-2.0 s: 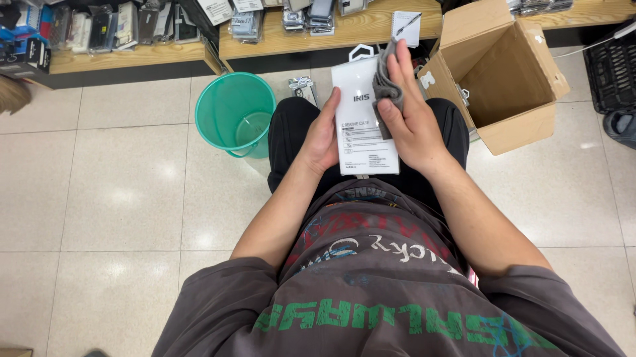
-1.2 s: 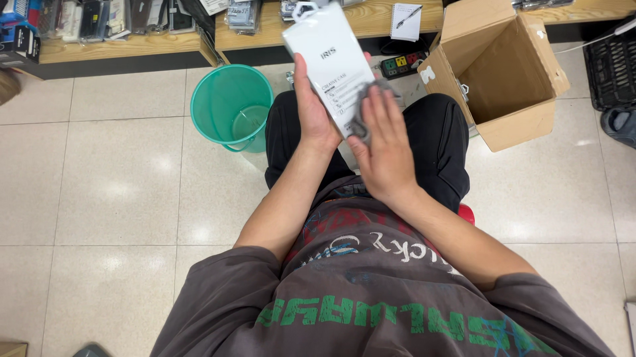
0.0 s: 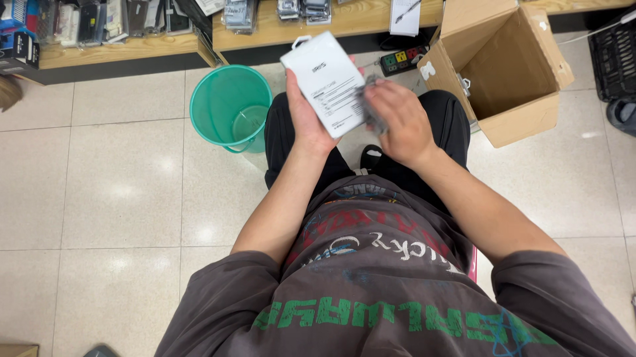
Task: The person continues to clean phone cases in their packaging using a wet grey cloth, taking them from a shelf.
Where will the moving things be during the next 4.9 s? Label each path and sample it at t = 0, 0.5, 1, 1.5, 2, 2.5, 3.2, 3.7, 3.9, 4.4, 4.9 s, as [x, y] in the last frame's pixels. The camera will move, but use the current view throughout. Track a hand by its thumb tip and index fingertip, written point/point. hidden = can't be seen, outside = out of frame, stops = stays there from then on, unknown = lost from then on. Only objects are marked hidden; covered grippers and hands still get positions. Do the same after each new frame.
grey cloth: [373, 104] [412, 72] [431, 78] [396, 108] [393, 92] [408, 98] [386, 84] [366, 132] [360, 137] [335, 138] [348, 70]
packaged phone case with silver trim: [327, 84] [361, 134] [372, 144] [378, 154] [380, 149] [389, 144] [367, 126] [322, 95] [329, 98] [356, 89] [362, 116]
left hand: [291, 74]/[339, 58] [349, 125]/[360, 126] [361, 134]/[365, 142] [373, 143]/[372, 153] [380, 142]/[374, 151] [377, 148]/[374, 150] [350, 113]/[354, 105] [304, 83]/[310, 85] [318, 85]/[295, 82] [343, 100]/[363, 87] [342, 109]/[366, 107]
right hand: [370, 122]/[369, 99] [434, 71]/[413, 63] [433, 67]/[424, 59] [377, 127]/[371, 102] [384, 96]/[377, 79] [400, 118]/[390, 88] [388, 104]/[400, 59] [367, 149]/[365, 116] [361, 155]/[360, 124] [331, 167]/[320, 126] [348, 83]/[352, 35]

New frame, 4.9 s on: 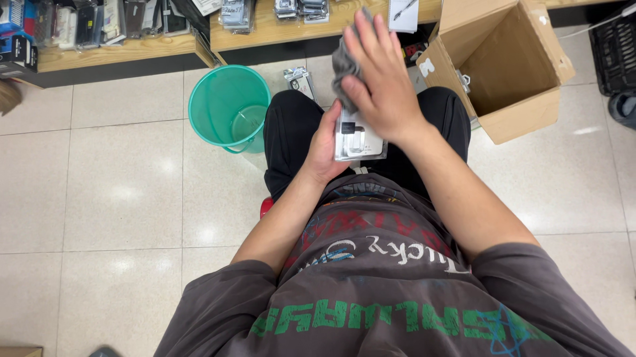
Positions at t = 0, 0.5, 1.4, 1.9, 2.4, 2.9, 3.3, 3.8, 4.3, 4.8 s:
grey cloth: [347, 67] [329, 117] [355, 62] [360, 5] [358, 79] [355, 66] [365, 65] [381, 50] [379, 36] outside
packaged phone case with silver trim: [361, 114] [347, 79] [344, 55] [337, 5] [319, 12] [346, 72] stops
packaged phone case marked A38: [299, 84] [299, 84] [299, 84] [299, 84] [299, 84] [299, 84] [299, 84] [304, 90] [318, 66] outside
left hand: [342, 107]/[365, 105] [320, 96]/[367, 85] [341, 82]/[350, 66] [323, 34]/[324, 15] [318, 39]/[309, 39] [345, 99]/[341, 101] [349, 103]/[347, 108] [315, 107]/[290, 111] [320, 81]/[316, 85] [318, 22]/[317, 13]
right hand: [347, 81]/[350, 32] [330, 135]/[332, 89] [351, 84]/[367, 39] [361, 13]/[353, 1] [368, 77]/[364, 76] [371, 55]/[353, 72] [381, 48]/[361, 73] [405, 40]/[384, 42] [401, 22]/[378, 33] outside

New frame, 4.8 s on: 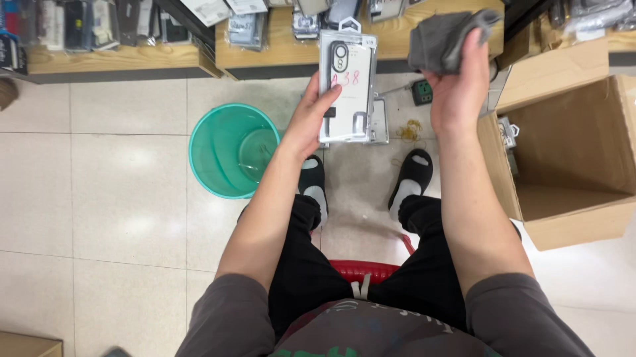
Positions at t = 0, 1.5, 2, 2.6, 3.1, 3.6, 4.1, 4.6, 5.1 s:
grey cloth: [447, 42] [402, 69] [451, 50] [398, 82] [390, 83] [392, 80] [350, 103] [348, 115] [335, 137]
packaged phone case marked A38: [347, 87] [365, 93] [364, 86] [363, 108] [365, 120] [362, 106] [365, 106] [371, 115] [340, 86]
left hand: [341, 94]/[341, 74] [365, 111]/[372, 90] [359, 104]/[367, 87] [359, 98]/[388, 92] [368, 102]/[390, 103] [348, 97]/[387, 104] [347, 102]/[372, 98] [356, 118]/[367, 102] [322, 79]/[370, 94]
right hand: [479, 38]/[462, 23] [392, 91]/[419, 46] [476, 50]/[465, 40] [383, 82]/[382, 86] [375, 87]/[372, 89] [377, 95]/[387, 61] [341, 126]/[339, 87] [335, 139]/[331, 102] [332, 175]/[317, 136]

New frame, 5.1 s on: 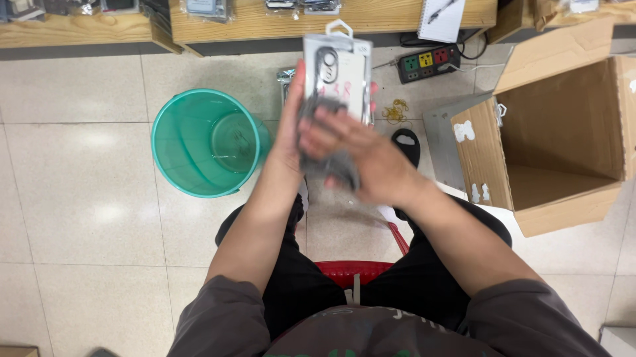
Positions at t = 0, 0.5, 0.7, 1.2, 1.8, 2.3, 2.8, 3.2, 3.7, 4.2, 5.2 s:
grey cloth: [326, 141] [352, 94] [315, 151] [366, 89] [346, 99] [316, 151] [348, 108] [382, 82] [385, 78] [313, 136] [373, 76]
packaged phone case marked A38: [336, 94] [347, 131] [327, 95] [353, 131] [343, 121] [323, 93] [359, 116] [353, 111] [357, 115] [309, 80] [347, 107]
left hand: [305, 71]/[362, 87] [335, 82]/[371, 86] [296, 72]/[358, 80] [337, 82]/[378, 86] [316, 77]/[360, 78] [287, 68]/[352, 77] [356, 97]/[374, 77] [331, 78]/[364, 68] [336, 80]/[378, 76] [269, 62]/[337, 60] [315, 74]/[367, 68]
right hand: [324, 183]/[305, 142] [341, 131]/[334, 85] [315, 191]/[297, 147] [351, 121]/[348, 73] [338, 132]/[333, 86] [311, 187]/[299, 142] [334, 139]/[343, 84] [365, 105]/[380, 50] [380, 103]/[383, 47] [313, 176]/[301, 127] [363, 107]/[371, 54]

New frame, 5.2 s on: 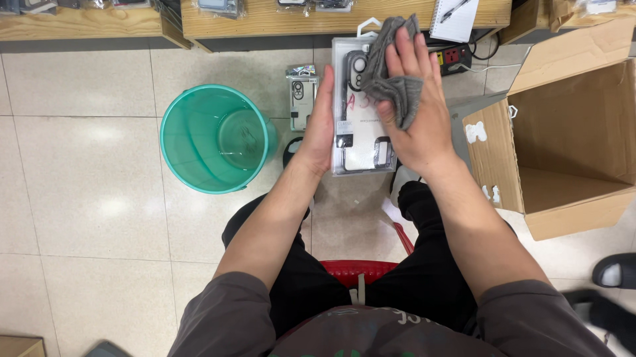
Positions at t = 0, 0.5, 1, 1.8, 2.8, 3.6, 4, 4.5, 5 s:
grey cloth: [392, 74] [327, 140] [341, 120] [324, 134] [434, 54] [390, 81] [358, 114] [411, 73] [353, 116]
packaged phone case marked A38: [363, 105] [292, 67] [291, 72] [328, 85] [377, 114] [348, 101] [310, 73] [363, 104] [292, 69]
left hand: [332, 71]/[384, 67] [246, 66]/[308, 34] [247, 72]/[300, 33] [285, 80]/[340, 55] [366, 86]/[395, 90] [337, 76]/[339, 71] [291, 57]/[297, 52] [351, 78]/[355, 76] [271, 54]/[276, 50]
right hand: [380, 106]/[390, 52] [319, 178]/[315, 130] [328, 155]/[335, 107] [319, 162]/[321, 115] [438, 65]/[425, 34] [380, 111]/[388, 62] [357, 144]/[354, 96] [397, 101]/[406, 48] [351, 143]/[348, 96]

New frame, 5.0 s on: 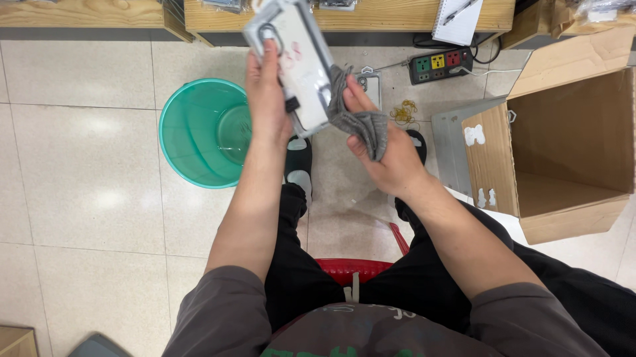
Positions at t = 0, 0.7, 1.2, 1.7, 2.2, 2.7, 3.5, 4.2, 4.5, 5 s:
grey cloth: [356, 114] [371, 104] [367, 107] [413, 75] [345, 132] [382, 92] [366, 112] [391, 96] [360, 100] [359, 101]
packaged phone case marked A38: [296, 65] [303, 68] [285, 69] [343, 100] [315, 80] [361, 126] [314, 76] [331, 73] [309, 64] [312, 64]
left hand: [275, 49]/[280, 46] [279, 46]/[288, 44] [236, 50]/[293, 26] [345, 69]/[333, 50] [300, 50]/[294, 51] [367, 87]/[351, 67] [285, 44]/[303, 45] [309, 59]/[343, 53] [275, 55]/[325, 34] [259, 62]/[331, 36]
right hand: [352, 141]/[351, 94] [367, 129]/[359, 90] [366, 129]/[352, 96] [424, 95]/[420, 73] [338, 162]/[332, 122] [366, 123]/[373, 76] [356, 132]/[356, 90] [382, 117]/[384, 70] [346, 132]/[351, 88] [344, 133]/[348, 90]

